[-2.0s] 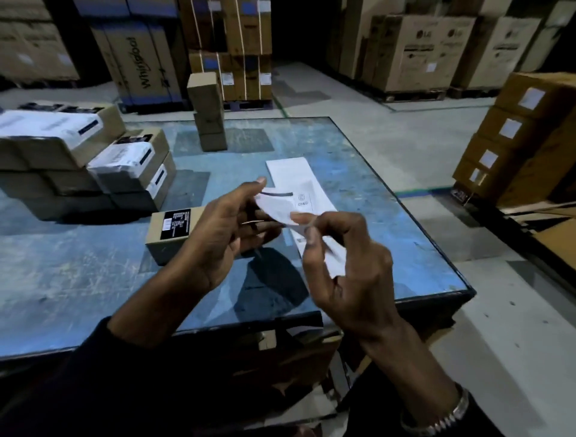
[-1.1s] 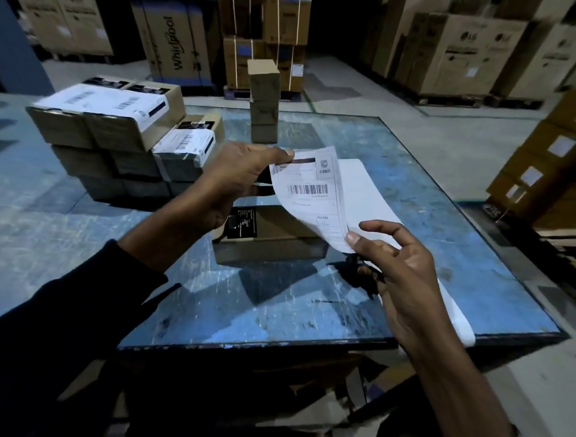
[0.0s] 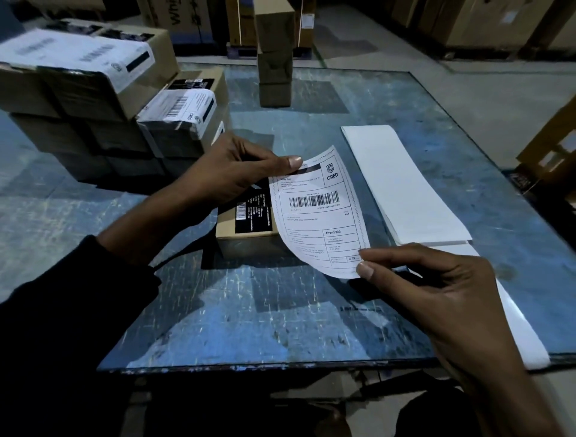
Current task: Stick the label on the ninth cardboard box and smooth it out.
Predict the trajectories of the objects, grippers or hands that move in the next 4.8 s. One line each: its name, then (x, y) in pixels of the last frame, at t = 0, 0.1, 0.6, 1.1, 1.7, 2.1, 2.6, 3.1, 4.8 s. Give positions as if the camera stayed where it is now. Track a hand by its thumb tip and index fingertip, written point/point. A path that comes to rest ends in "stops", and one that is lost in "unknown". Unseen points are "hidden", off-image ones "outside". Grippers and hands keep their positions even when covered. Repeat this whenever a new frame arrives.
white barcode shipping label: (320, 214) (319, 215) (319, 217) (319, 219) (317, 221) (318, 223) (320, 215) (311, 214) (331, 225)
left hand: (291, 165)/(291, 175) (292, 168)/(291, 177) (295, 171)/(293, 180) (295, 172)/(294, 181) (295, 174)/(291, 185) (295, 176)/(293, 189) (296, 173)/(290, 187) (272, 141)/(282, 157) (283, 209)/(298, 204)
right hand: (365, 270)/(368, 247) (364, 272)/(368, 251) (367, 273)/(369, 252) (364, 277)/(365, 259) (361, 274)/(360, 257) (360, 277)/(360, 263) (366, 254)/(377, 226) (325, 181)/(300, 171) (371, 203)/(351, 168)

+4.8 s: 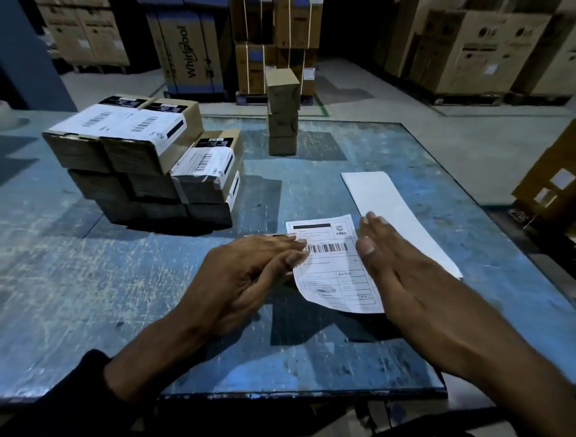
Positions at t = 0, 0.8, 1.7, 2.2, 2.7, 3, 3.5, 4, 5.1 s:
white barcode shipping label: (333, 264) (320, 258) (322, 265) (317, 267) (318, 266) (327, 268) (324, 267) (325, 267) (333, 240)
small cardboard box with black sticker: (308, 258) (308, 258) (308, 258) (308, 258) (308, 258) (308, 258) (308, 258) (308, 258) (305, 236)
left hand: (293, 251)/(305, 245) (290, 267)/(288, 259) (291, 269)/(289, 260) (290, 268)/(286, 259) (289, 269)/(286, 260) (318, 257)/(324, 222) (304, 273)/(297, 245) (291, 251)/(296, 252) (274, 257)/(277, 227)
right hand: (365, 247)/(348, 216) (297, 265)/(289, 225) (339, 270)/(334, 227) (332, 274)/(317, 230) (324, 273)/(313, 228) (349, 265)/(324, 229) (352, 269)/(326, 232) (358, 273)/(329, 234) (344, 229)/(330, 208)

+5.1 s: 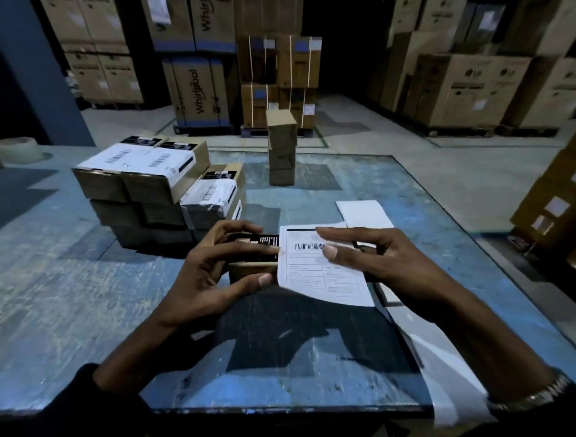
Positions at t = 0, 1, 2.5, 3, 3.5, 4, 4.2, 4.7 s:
white barcode shipping label: (322, 261) (312, 252) (315, 236) (312, 231) (313, 235) (324, 231) (339, 233) (347, 234)
small cardboard box with black sticker: (295, 257) (292, 250) (302, 234) (300, 228) (300, 231) (308, 232) (323, 234) (329, 235)
left hand: (270, 277)/(273, 250) (257, 246)/(252, 226) (335, 230)/(261, 176) (270, 197)/(246, 190) (265, 191)/(246, 178) (307, 207)/(262, 188) (301, 205)/(272, 187) (302, 207)/(280, 193)
right hand: (331, 252)/(320, 233) (326, 285)/(319, 229) (326, 269)/(328, 225) (327, 264)/(326, 228) (329, 267)/(331, 226) (338, 232)/(343, 206) (352, 214)/(350, 212) (394, 204)/(353, 215)

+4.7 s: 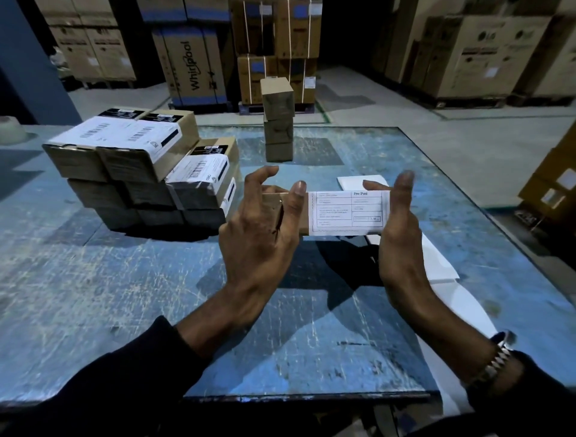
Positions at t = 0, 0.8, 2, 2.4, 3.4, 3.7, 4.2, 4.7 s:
white barcode shipping label: (349, 211) (335, 213) (328, 211) (341, 199) (332, 186) (327, 184) (335, 182) (336, 182)
small cardboard box with black sticker: (328, 213) (317, 215) (312, 213) (320, 204) (318, 201) (311, 199) (314, 198) (317, 198)
left hand: (298, 182)/(274, 167) (287, 184)/(279, 196) (323, 193)/(283, 187) (323, 199)/(276, 160) (308, 184)/(270, 161) (323, 197)/(267, 164) (298, 180)/(263, 159) (301, 189)/(268, 163)
right hand: (402, 175)/(356, 189) (377, 182)/(351, 211) (375, 186)/(335, 214) (392, 174)/(339, 200) (348, 188)/(350, 187) (370, 184)/(347, 195) (383, 180)/(349, 190) (353, 184)/(353, 185)

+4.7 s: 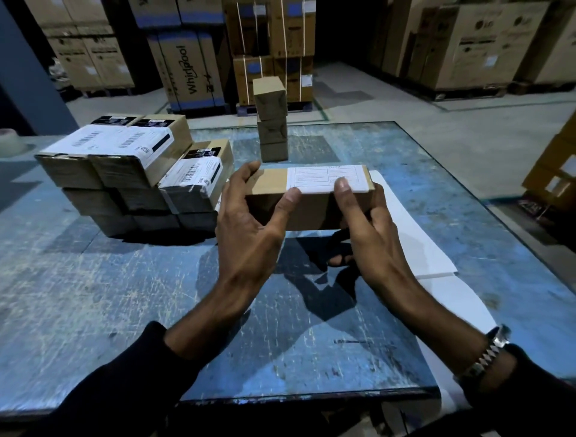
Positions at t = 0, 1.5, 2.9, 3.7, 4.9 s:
white barcode shipping label: (327, 179) (328, 203) (325, 212) (333, 222) (322, 223)
small cardboard box with black sticker: (309, 196) (307, 207) (303, 217) (310, 214) (301, 210)
left hand: (292, 188)/(259, 164) (301, 190)/(269, 185) (300, 197)/(263, 188) (318, 205)/(266, 182) (256, 173)/(245, 175)
right hand: (343, 181)/(344, 181) (376, 174)/(347, 164) (320, 197)/(342, 173) (345, 184)/(346, 188) (366, 189)/(350, 195)

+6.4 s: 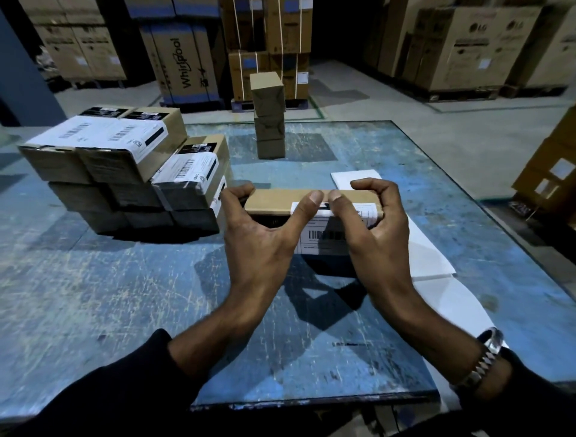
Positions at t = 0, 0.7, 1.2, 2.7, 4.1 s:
white barcode shipping label: (331, 228) (328, 231) (329, 233) (330, 190) (199, 122)
small cardboard box with black sticker: (311, 219) (307, 222) (308, 223) (316, 190) (203, 119)
left hand: (315, 193)/(256, 185) (293, 192)/(251, 185) (293, 191)/(250, 187) (278, 190)/(270, 196) (230, 131)/(191, 87)
right hand: (336, 194)/(353, 187) (350, 197)/(349, 193) (345, 192)/(344, 190) (317, 229)/(352, 174) (249, 196)/(246, 181)

